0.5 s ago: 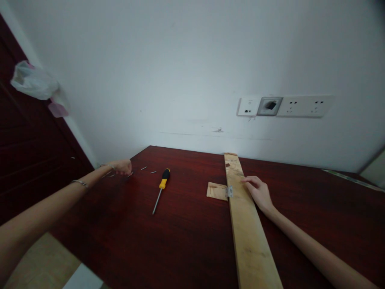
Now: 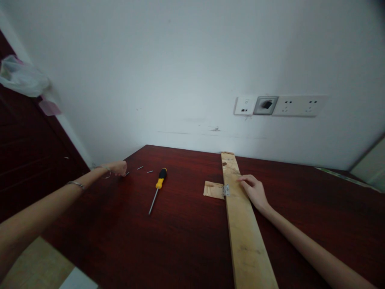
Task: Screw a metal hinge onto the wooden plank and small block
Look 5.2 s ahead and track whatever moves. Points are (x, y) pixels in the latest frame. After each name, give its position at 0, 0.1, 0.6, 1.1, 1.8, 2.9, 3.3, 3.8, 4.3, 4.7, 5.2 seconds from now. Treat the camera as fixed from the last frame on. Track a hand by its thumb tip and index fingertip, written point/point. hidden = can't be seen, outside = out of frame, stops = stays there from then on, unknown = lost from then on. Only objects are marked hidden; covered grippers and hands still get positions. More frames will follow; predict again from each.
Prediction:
silver screw: (127, 173) (128, 173) (132, 169) (189, 148) (223, 167) (231, 171) (231, 171) (232, 173) (232, 188) (229, 190) (228, 192)
right hand: (242, 183)/(238, 182) (242, 183)/(238, 182) (241, 182)/(237, 182) (240, 183)/(235, 183) (237, 175)/(232, 170) (233, 172)/(232, 172) (232, 174)/(232, 175) (232, 174)/(233, 176) (233, 188)/(233, 191) (230, 191)/(229, 191) (229, 192)/(229, 194)

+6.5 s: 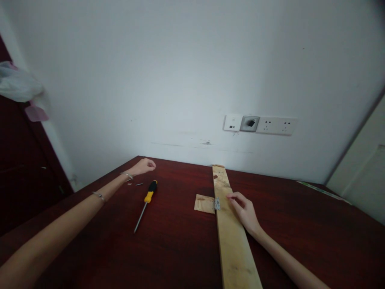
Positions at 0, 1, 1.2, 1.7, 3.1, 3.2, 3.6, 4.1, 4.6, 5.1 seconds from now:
silver screw: (139, 184) (147, 176) (169, 167) (214, 184) (216, 194) (219, 192) (218, 186) (219, 186) (218, 189) (214, 192)
left hand: (154, 169)/(155, 169) (143, 178)/(143, 179) (167, 170)/(166, 171) (214, 189)/(212, 191) (217, 199)/(216, 197) (214, 200)/(214, 194) (208, 219)/(211, 194) (207, 214)/(210, 193) stops
right hand: (230, 199)/(228, 199) (229, 200)/(226, 201) (229, 200)/(226, 201) (229, 197)/(227, 198) (217, 196)/(217, 198) (219, 194)/(219, 196) (217, 187)/(217, 189) (218, 188)/(218, 190) (218, 189)/(217, 191) (215, 193)/(213, 194)

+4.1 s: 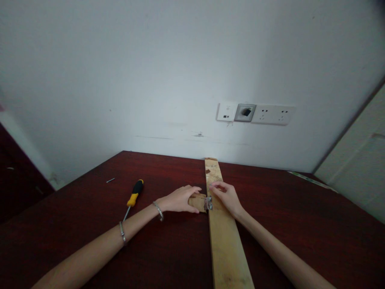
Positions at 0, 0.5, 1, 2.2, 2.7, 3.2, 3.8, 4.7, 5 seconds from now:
silver screw: (211, 186) (210, 190) (205, 193) (205, 197) hidden hidden hidden hidden hidden
silver screw: (110, 180) (110, 180) (110, 180) (110, 180) (110, 180) (110, 180) (111, 180) (113, 181) (135, 164)
left hand: (198, 215)/(202, 191) (197, 216)/(204, 191) (198, 216)/(204, 191) (200, 215)/(204, 192) (199, 216)/(204, 190) (199, 218)/(203, 191) (148, 166)/(151, 164) (111, 180)/(108, 183) (134, 166)/(133, 168)
right hand: (210, 186)/(210, 188) (209, 188)/(209, 190) (206, 192)/(205, 193) (207, 196)/(205, 198) (209, 194)/(205, 188) (213, 189)/(209, 188) (213, 190)/(210, 192) stops

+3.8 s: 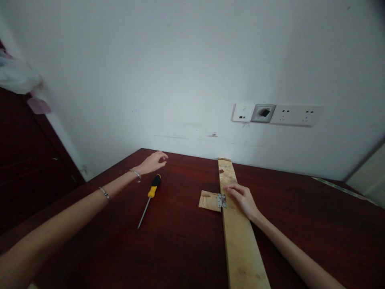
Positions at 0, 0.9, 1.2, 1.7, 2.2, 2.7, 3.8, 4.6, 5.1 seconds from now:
silver screw: (135, 173) (134, 173) (154, 160) (227, 160) (232, 170) (232, 173) (227, 188) (223, 197) (222, 198)
left hand: (166, 162)/(167, 160) (133, 172)/(130, 175) (153, 162)/(152, 163) (220, 162)/(219, 163) (224, 173)/(224, 176) (225, 176)/(226, 177) (211, 212)/(215, 188) (215, 215)/(213, 196) (215, 212)/(213, 196)
right hand: (227, 189)/(224, 191) (227, 190)/(223, 191) (226, 188)/(222, 190) (235, 170)/(231, 172) (231, 172)/(227, 172) (228, 175)/(226, 175) (225, 185)/(225, 187) (222, 199)/(219, 199) (222, 199)/(220, 200)

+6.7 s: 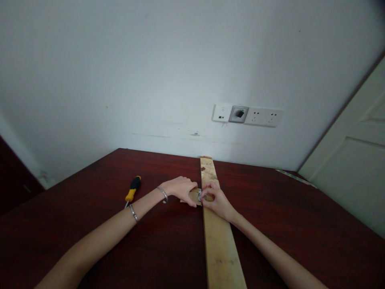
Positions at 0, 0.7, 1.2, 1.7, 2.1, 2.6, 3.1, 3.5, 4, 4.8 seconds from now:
yellow and black screwdriver: (130, 195) (130, 195) (130, 195) (130, 195) (130, 195) (130, 195) (130, 195) (130, 195) (128, 198) (159, 169)
left hand: (197, 209)/(193, 192) (197, 209)/(193, 192) (197, 209)/(194, 192) (197, 209)/(195, 191) (196, 211)/(195, 191) (197, 212)/(197, 192) (185, 169)/(186, 166) (144, 174)/(142, 172) (143, 186)/(133, 188) (168, 156)/(164, 156)
right hand: (202, 199)/(200, 200) (202, 200)/(200, 200) (201, 200)/(200, 200) (201, 200)/(200, 200) (215, 193)/(209, 190) (214, 193)/(209, 190) (215, 194)/(209, 188) (215, 189)/(210, 186) (218, 184)/(215, 182) (205, 166)/(202, 163)

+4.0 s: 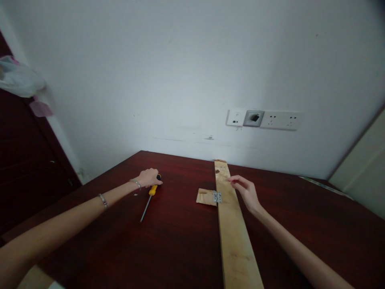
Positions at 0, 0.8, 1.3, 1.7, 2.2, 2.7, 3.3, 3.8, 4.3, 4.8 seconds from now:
yellow and black screwdriver: (152, 191) (179, 166) (222, 155) (223, 158) (230, 156) (236, 155) (235, 170) (234, 171) (236, 170) (237, 169)
left hand: (163, 183)/(155, 184) (186, 156)/(182, 156) (225, 142)/(220, 139) (229, 147)/(223, 143) (217, 170)/(217, 166) (210, 204)/(213, 186) unknown
right hand: (232, 184)/(230, 182) (220, 166)/(217, 164) (220, 152)/(219, 150) (221, 155)/(223, 154) (228, 153)/(230, 151) (237, 151)/(239, 148) (237, 166)/(237, 169) stops

